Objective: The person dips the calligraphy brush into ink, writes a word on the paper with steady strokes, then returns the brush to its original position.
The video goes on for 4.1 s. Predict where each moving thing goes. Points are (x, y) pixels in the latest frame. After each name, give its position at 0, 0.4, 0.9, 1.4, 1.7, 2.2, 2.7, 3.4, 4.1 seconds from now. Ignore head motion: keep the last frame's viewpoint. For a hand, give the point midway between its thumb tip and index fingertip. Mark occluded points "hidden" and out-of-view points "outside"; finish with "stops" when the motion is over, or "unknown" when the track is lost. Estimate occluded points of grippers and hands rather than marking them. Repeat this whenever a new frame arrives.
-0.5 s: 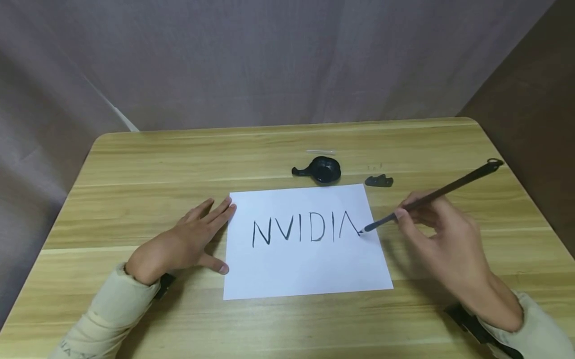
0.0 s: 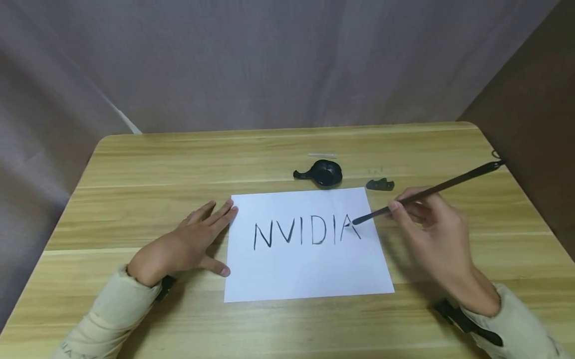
dark calligraphy brush: (424, 193) (415, 197) (426, 196) (456, 196) (464, 198) (463, 220) (401, 229) (387, 218) (384, 218)
right hand: (403, 204) (399, 206) (408, 206) (422, 204) (429, 202) (424, 208) (406, 216) (398, 212) (402, 217)

